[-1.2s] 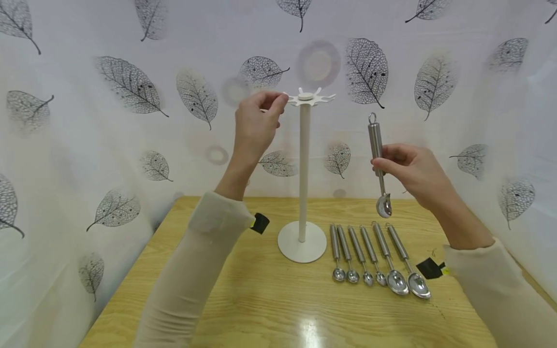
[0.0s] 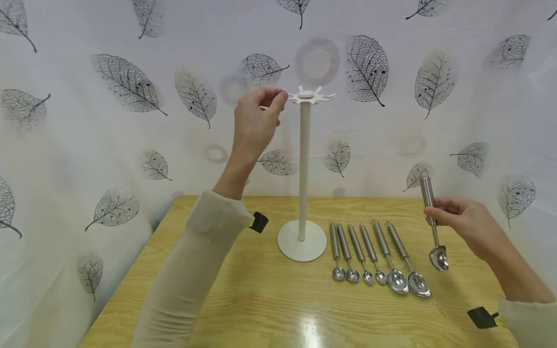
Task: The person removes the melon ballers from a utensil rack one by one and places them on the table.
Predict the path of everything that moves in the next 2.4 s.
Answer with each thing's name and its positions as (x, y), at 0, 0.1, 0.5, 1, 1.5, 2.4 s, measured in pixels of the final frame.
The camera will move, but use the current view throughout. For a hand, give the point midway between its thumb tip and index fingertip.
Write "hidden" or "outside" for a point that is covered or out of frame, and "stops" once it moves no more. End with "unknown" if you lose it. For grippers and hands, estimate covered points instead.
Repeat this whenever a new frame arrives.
large steel melon baller: (433, 220) (434, 226) (435, 243) (431, 250) (426, 256) (421, 258)
right hand: (426, 211) (426, 215) (429, 229) (426, 235) (419, 242) (413, 249)

